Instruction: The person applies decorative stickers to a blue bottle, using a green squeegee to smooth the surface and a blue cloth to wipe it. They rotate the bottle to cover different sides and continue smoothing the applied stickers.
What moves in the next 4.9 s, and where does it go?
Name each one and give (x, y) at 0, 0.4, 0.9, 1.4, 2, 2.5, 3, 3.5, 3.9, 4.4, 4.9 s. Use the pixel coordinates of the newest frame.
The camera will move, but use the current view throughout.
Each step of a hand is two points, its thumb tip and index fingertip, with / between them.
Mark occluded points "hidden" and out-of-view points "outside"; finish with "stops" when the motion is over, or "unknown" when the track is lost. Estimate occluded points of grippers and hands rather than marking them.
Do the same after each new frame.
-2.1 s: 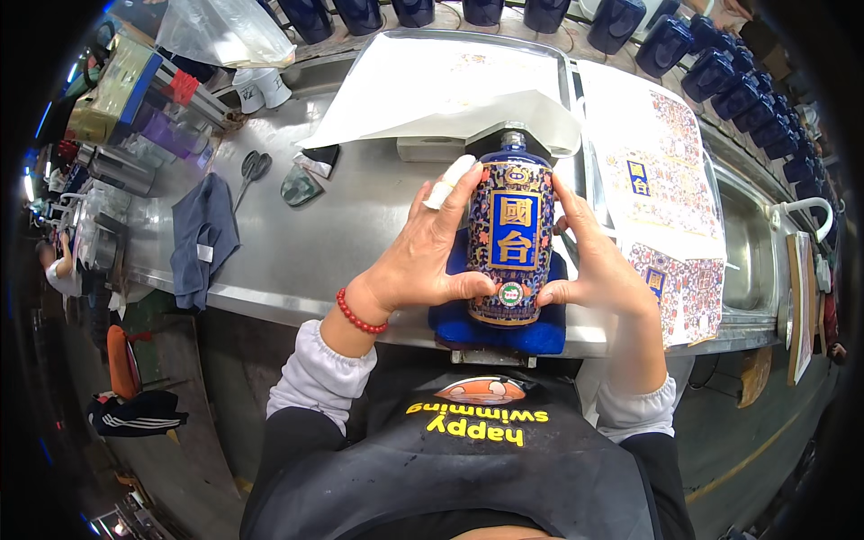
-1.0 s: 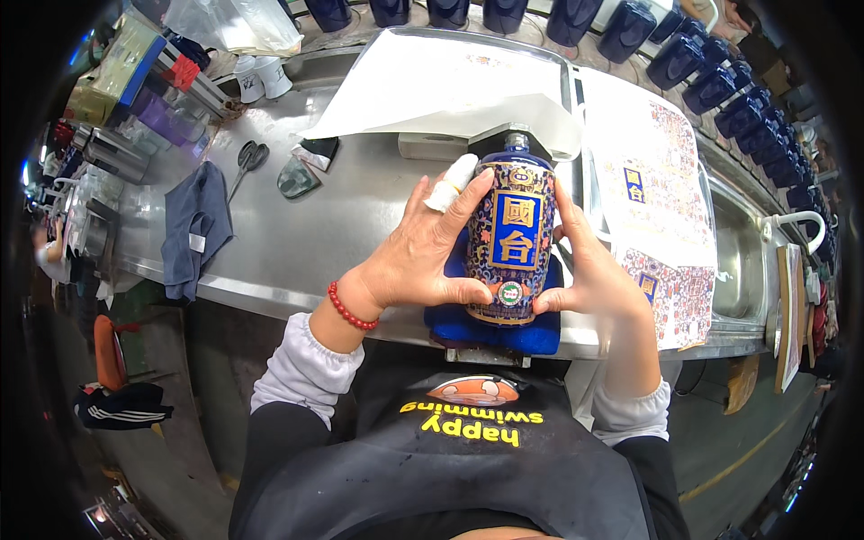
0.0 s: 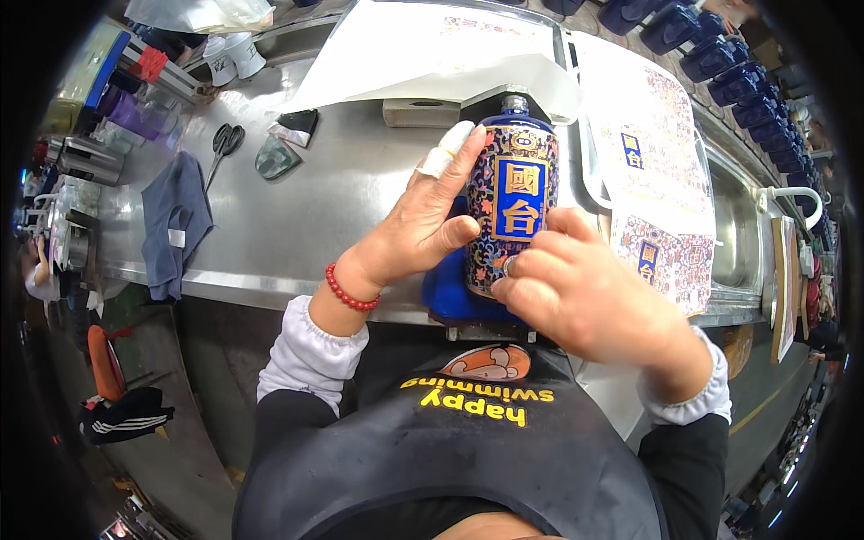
green squeegee: (513, 266) (573, 218) (572, 206) (469, 211) (558, 211) (547, 154) (607, 188) (568, 251) (562, 253) stops
left hand: (481, 240)/(480, 132) (517, 294)/(503, 171) (515, 255)/(493, 151) (439, 209)/(464, 161) (519, 266)/(503, 158) (507, 253)/(481, 150) (511, 293)/(525, 194) (484, 283)/(507, 219) (492, 288)/(537, 256) (523, 316)/(517, 212) (502, 280)/(547, 228)
right hand: (508, 299)/(504, 290) (566, 193)/(575, 167) (570, 186)/(573, 172) (492, 211)/(488, 191) (554, 189)/(554, 189) (536, 129)/(550, 123) (613, 167)/(604, 161) (574, 228)/(567, 214) (568, 228)/(560, 217) stops

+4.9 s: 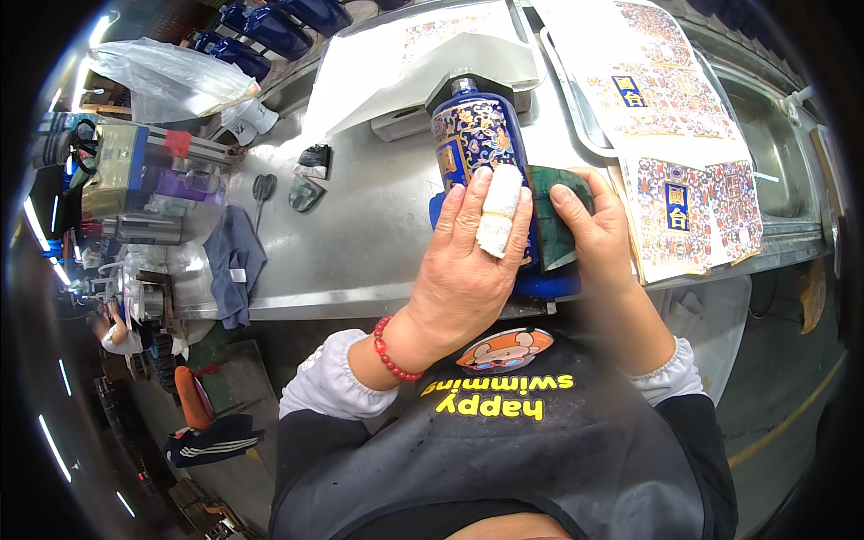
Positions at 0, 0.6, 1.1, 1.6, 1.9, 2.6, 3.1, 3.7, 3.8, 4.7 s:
left hand: (506, 255)/(526, 192) (497, 259)/(504, 199) (525, 259)/(447, 142) (565, 238)/(512, 115) (532, 256)/(445, 138) (535, 299)/(461, 173) (545, 309)/(502, 190) (492, 257)/(500, 214) (489, 257)/(505, 216) (515, 286)/(503, 234)

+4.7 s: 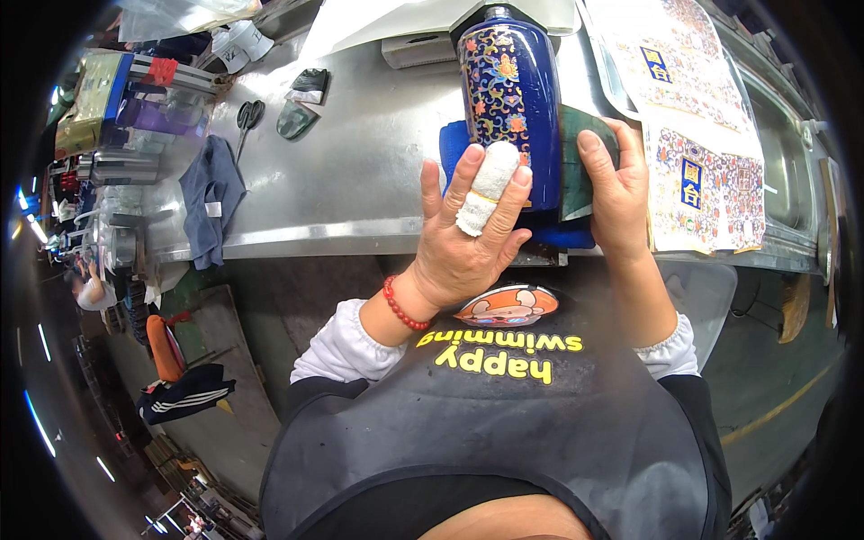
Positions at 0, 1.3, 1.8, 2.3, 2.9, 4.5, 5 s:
green squeegee: (585, 159) (523, 272) (539, 270) (596, 192) (602, 190) hidden hidden
left hand: (525, 232)/(522, 173) (525, 193)/(465, 85) (517, 188)/(473, 92) (512, 195)/(466, 98) (495, 183)/(471, 107) (500, 178)/(472, 110) (488, 192)/(476, 133)
right hand: (583, 134)/(578, 122) (546, 259)/(522, 244) (565, 269)/(531, 257) (581, 194)/(587, 171) (602, 189)/(606, 165) (576, 203)/(550, 157) (575, 201)/(560, 153)

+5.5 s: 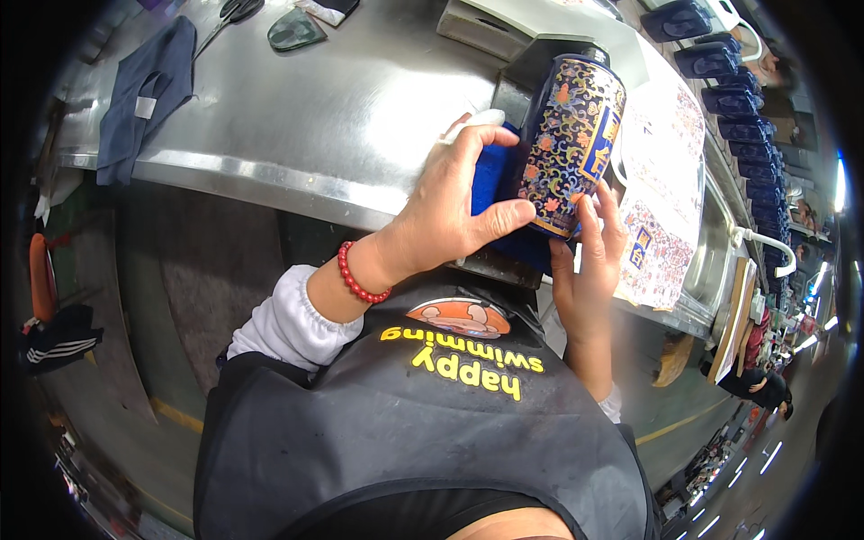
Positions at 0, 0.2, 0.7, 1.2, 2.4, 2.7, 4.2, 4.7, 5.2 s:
green squeegee: hidden hidden hidden hidden (634, 138) (638, 162) (565, 246) (592, 224) (587, 226)
left hand: (527, 215)/(507, 147) (514, 221)/(503, 165) (523, 217)/(517, 157) (520, 270)/(530, 192) (517, 289)/(539, 218) (550, 202)/(561, 92) (522, 218)/(516, 124) (549, 282)/(578, 209) (594, 286)/(597, 156)
right hand: (558, 238)/(573, 196) (559, 238)/(574, 195) (553, 240)/(583, 197) (541, 242)/(568, 193) (629, 131)/(643, 105) (638, 151)/(639, 137) (566, 263)/(566, 239) (600, 213)/(598, 199) (592, 213)/(590, 203)

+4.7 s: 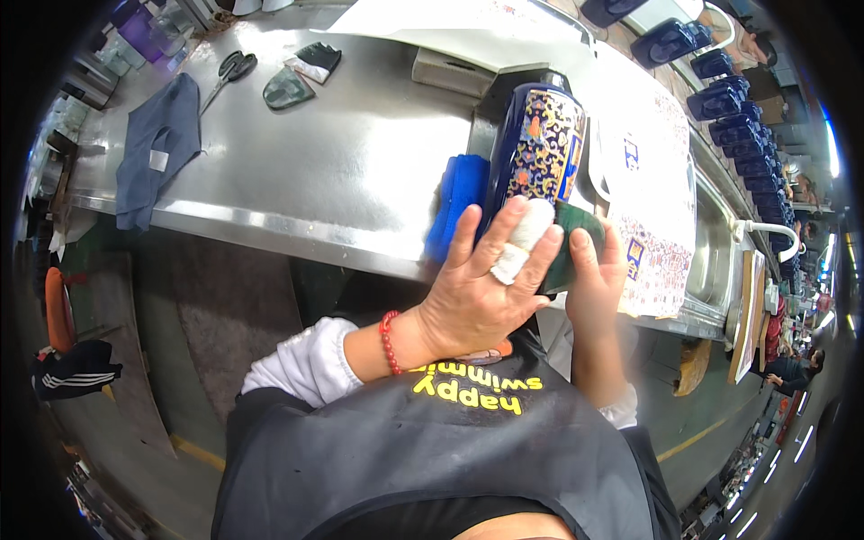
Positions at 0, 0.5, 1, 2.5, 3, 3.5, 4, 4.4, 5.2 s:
green squeegee: (572, 243) (568, 246) (564, 248) (571, 247) (572, 250) (610, 233) (585, 176) (585, 171) (589, 169)
left hand: (537, 303)/(552, 231) (576, 302)/(561, 178) (544, 226)/(508, 119) (547, 273)/(544, 156) (521, 236)/(510, 158) (499, 267)/(498, 173) (523, 223)/(534, 180) (522, 225)/(536, 184) (517, 221)/(537, 176)
right hand: (578, 232)/(576, 218) (571, 233)/(569, 223) (571, 233)/(567, 223) (577, 236)/(575, 226) (577, 237)/(575, 224) (608, 233)/(617, 210) (590, 209)/(574, 171) (592, 206)/(574, 166) (597, 206)/(578, 163)

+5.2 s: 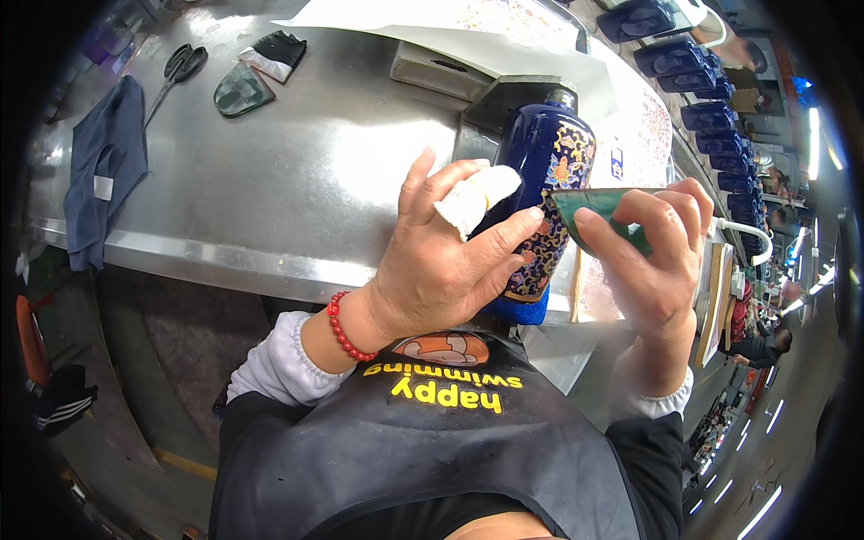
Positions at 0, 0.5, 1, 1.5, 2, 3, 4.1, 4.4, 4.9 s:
blue bottle with decorative decal: (543, 196) (543, 196) (543, 197) (542, 196) (539, 195) (538, 195) (164, 118) (156, 136) (162, 170)
left hand: (510, 260)/(537, 217) (509, 259)/(537, 217) (510, 259)/(536, 216) (512, 260)/(530, 211) (531, 291)/(540, 197) (572, 97)/(554, 114) (131, 112)/(113, 120) (126, 128)/(90, 119) (469, 289)/(473, 248)
right hand: (596, 252)/(588, 216) (594, 251)/(582, 213) (592, 247)/(584, 211) (589, 248)/(581, 212) (606, 235)/(619, 213) (520, 277)/(590, 237) (515, 255)/(521, 215) (505, 291)/(514, 244) (519, 264)/(522, 232)

